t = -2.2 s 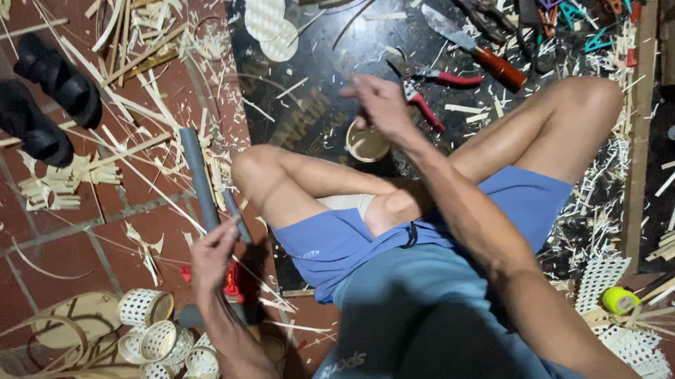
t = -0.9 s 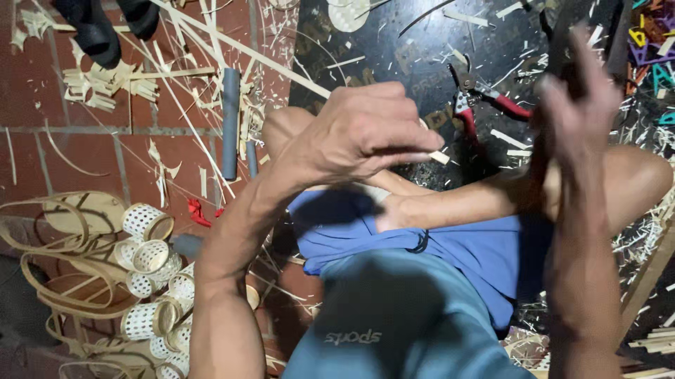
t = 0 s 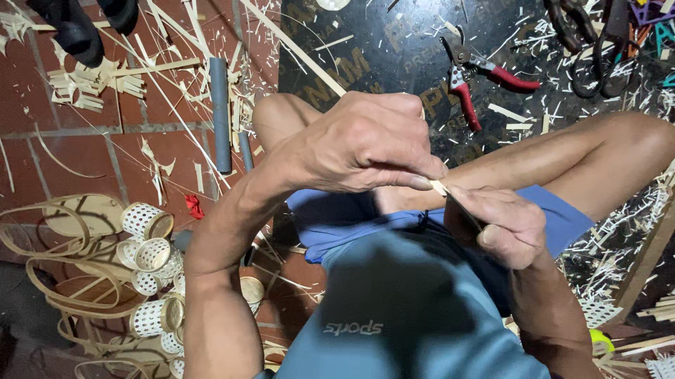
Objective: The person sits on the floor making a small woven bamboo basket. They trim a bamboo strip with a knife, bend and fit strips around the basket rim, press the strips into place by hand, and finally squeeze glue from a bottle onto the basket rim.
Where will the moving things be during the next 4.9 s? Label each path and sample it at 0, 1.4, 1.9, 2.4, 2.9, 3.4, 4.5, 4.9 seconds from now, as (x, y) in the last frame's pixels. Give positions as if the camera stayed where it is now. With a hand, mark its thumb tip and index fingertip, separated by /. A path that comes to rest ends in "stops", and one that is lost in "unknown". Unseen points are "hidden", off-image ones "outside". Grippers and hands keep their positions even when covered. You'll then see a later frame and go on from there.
knife with red-brown handle: (465, 213) (527, 259) (490, 248) (466, 218) (460, 203) (444, 191) outside outside
long thin bamboo strip: (322, 76) (441, 193) (442, 212) (451, 207) (467, 197) (500, 196) outside outside
left hand: (429, 193)/(441, 174) (425, 171)/(432, 158) (415, 183)/(424, 179) (412, 185)/(423, 174) (428, 179)/(431, 163) (406, 164)/(410, 149) outside outside
right hand: (486, 239)/(454, 194) (507, 228)/(471, 225) (489, 210)/(445, 208) (476, 217)/(441, 212) (477, 211)/(441, 215) (468, 211)/(434, 158) outside outside

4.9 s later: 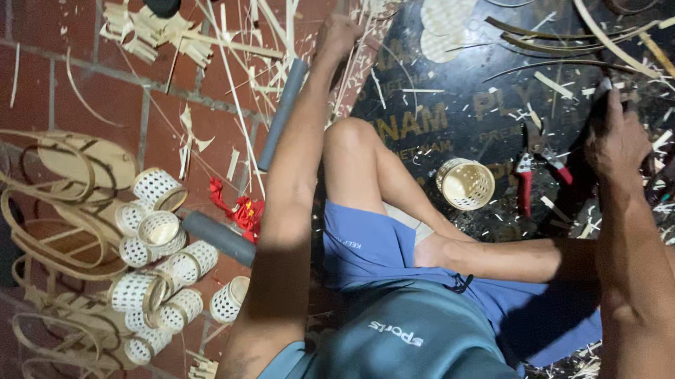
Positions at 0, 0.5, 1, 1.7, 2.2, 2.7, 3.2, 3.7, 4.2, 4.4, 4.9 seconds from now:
knife with red-brown handle: (603, 109) (588, 162) (588, 169) (538, 202) (476, 242) (583, 189) (524, 203) (467, 215) (545, 207) (576, 203) (654, 194)
long thin bamboo strip: (353, 47) (387, 86) (436, 132) (495, 146) (633, 223) (529, 177) (420, 159) (451, 130) (496, 157) (514, 168) (558, 193)
left hand: (365, 23)/(359, 29) (380, 94)/(388, 94) (401, 173)/(408, 172) (446, 191)/(448, 188) (443, 216)/(447, 208) (325, 216)/(332, 210) (213, 207)/(216, 207) (428, 125)/(428, 122) (348, 170)/(350, 154) (371, 198)/(379, 189) (330, 226)/(325, 231)
right hand: (588, 119)/(614, 85) (485, 130)/(484, 119) (586, 197)/(601, 181) outside (477, 225)/(454, 202) (575, 173)/(561, 167) outside (465, 206)/(462, 173) outside (670, 228)/(668, 193) (643, 178)/(647, 154)

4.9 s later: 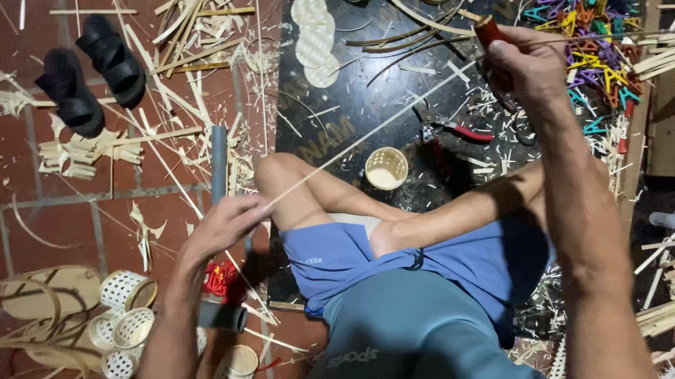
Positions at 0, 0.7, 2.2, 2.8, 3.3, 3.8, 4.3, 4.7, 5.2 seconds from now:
knife with red-brown handle: (496, 53) hidden hidden hidden hidden hidden (413, 107) stops
long thin bamboo strip: (432, 89) (388, 113) (410, 144) (415, 165) (415, 148) (415, 129) (381, 186) (396, 202) (397, 229)
thin gray plastic pipe: (242, 225) (242, 225) (242, 225) (242, 225) (242, 225) (244, 179) (398, 172) (402, 187) (400, 228)
left hand: (268, 209)/(270, 220) (200, 264)/(212, 263) (403, 149)/(401, 142) (396, 176)/(396, 164) (297, 148)/(294, 143) (251, 181)/(240, 177) (370, 194)/(383, 176) (378, 200)/(393, 188) (372, 215)/(404, 223)
right hand: (490, 51)/(484, 35) (552, 10)/outside (432, 152)/(414, 141) (428, 169)/(420, 159) (454, 172)/(452, 160) (437, 151)/(430, 142) (392, 192)/(390, 180) (402, 214)/(404, 203) (411, 237)/(419, 227)

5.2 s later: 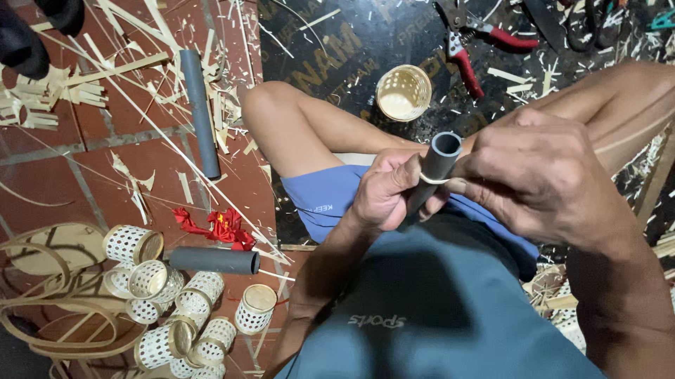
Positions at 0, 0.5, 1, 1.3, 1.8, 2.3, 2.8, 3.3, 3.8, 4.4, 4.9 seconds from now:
small woven bamboo basket: (404, 93) (404, 93) (404, 93) (424, 78) (450, 82) (447, 94) (445, 95) (461, 97) (462, 95) (475, 84) (453, 110)
long thin bamboo strip: (441, 181) (531, 106) (608, 143) (464, 57) (491, 63) (460, 72) (444, 74) (475, 93) (491, 80) (505, 57) (456, 72)
thin gray plastic pipe: (433, 172) (245, 125) (249, 140) (271, 171) stops
left hand: (408, 164)/(445, 170) (252, 138)/(258, 139) (257, 127)/(248, 121) (410, 99)/(388, 89) (424, 82)/(417, 68) (413, 80)/(419, 72) (417, 86)/(423, 83) (451, 119)/(449, 100) (455, 126)/(454, 106) (468, 116)/(460, 77) (434, 116)/(431, 95)
right hand: (462, 192)/(475, 180) (536, 136)/(519, 107) (487, 65)/(471, 53) (483, 63)/(476, 51) (510, 69)/(501, 58) (477, 75)/(466, 67) (464, 79)/(455, 72) (493, 99)/(486, 89) (503, 87)/(495, 82) (507, 61)/(498, 55) (467, 76)/(461, 71)

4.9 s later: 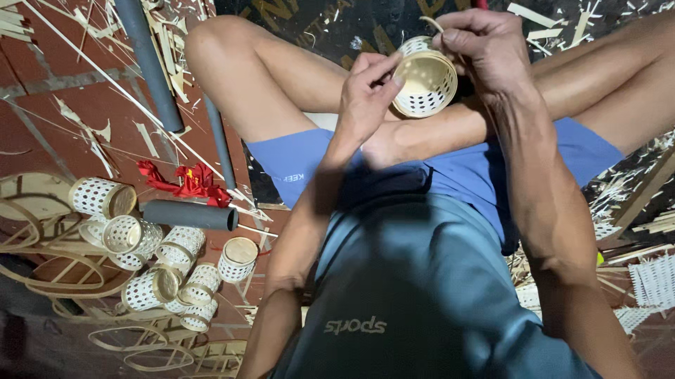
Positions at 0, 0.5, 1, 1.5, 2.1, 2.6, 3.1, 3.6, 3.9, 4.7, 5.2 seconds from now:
small woven bamboo basket: (423, 79) (423, 82) (413, 79) (408, 78) (405, 72) (397, 80) (399, 82) (392, 77) (389, 80) (389, 86) (377, 77)
long thin bamboo strip: (433, 24) (444, 42) (448, 71) (414, 58) (405, 48) (395, 52) (399, 49) (389, 47) (387, 53) (552, 82) (375, 45)
left hand: (403, 81)/(402, 53) (400, 93)/(394, 55) (394, 103)/(395, 81) (392, 84)/(390, 61) (392, 78)/(390, 54) (386, 57)/(388, 60) (391, 56)/(388, 60) (379, 64)/(380, 55) (378, 65)/(381, 58) (381, 59)/(380, 55) (363, 61)/(364, 58)
right hand: (446, 31)/(441, 23) (456, 51)/(449, 41) (457, 78)/(452, 69) (431, 67)/(425, 57) (432, 60)/(418, 45) (411, 57)/(409, 48) (418, 51)/(410, 49) (410, 42)/(405, 40) (403, 47)/(400, 39) (402, 52)/(399, 48) (391, 36)/(395, 31)

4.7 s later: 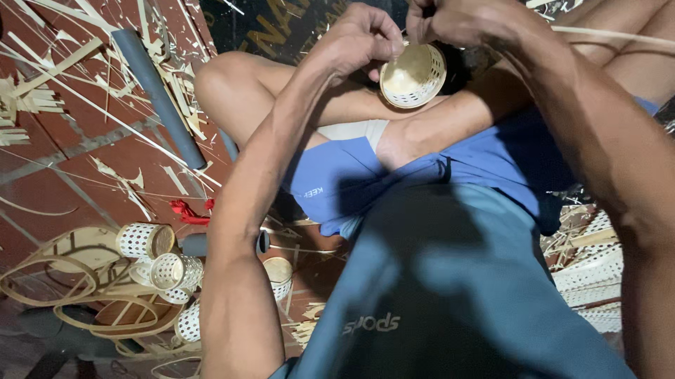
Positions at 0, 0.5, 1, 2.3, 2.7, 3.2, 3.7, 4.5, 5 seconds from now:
small woven bamboo basket: (412, 74) (402, 66) (399, 59) (394, 65) (410, 64) (406, 64) (406, 69) (415, 64) (417, 73)
long thin bamboo strip: (591, 33) (390, 38) (383, 31) (384, 34) (390, 44) (395, 36) (392, 42) (398, 40) (408, 44)
left hand: (397, 50)/(396, 47) (379, 57)/(380, 53) (376, 47)/(374, 47) (381, 43)/(375, 41) (388, 58)/(383, 57) (387, 55)/(383, 51) (392, 51)/(385, 48) (391, 50)/(388, 51) (400, 57)/(396, 51)
right hand: (417, 39)/(413, 36) (405, 25)/(408, 19) (399, 25)/(399, 21) (401, 28)/(396, 27) (406, 34)/(402, 32) (414, 26)/(412, 30) (405, 37)/(401, 34) (412, 32)/(406, 32) (413, 47)/(413, 42)

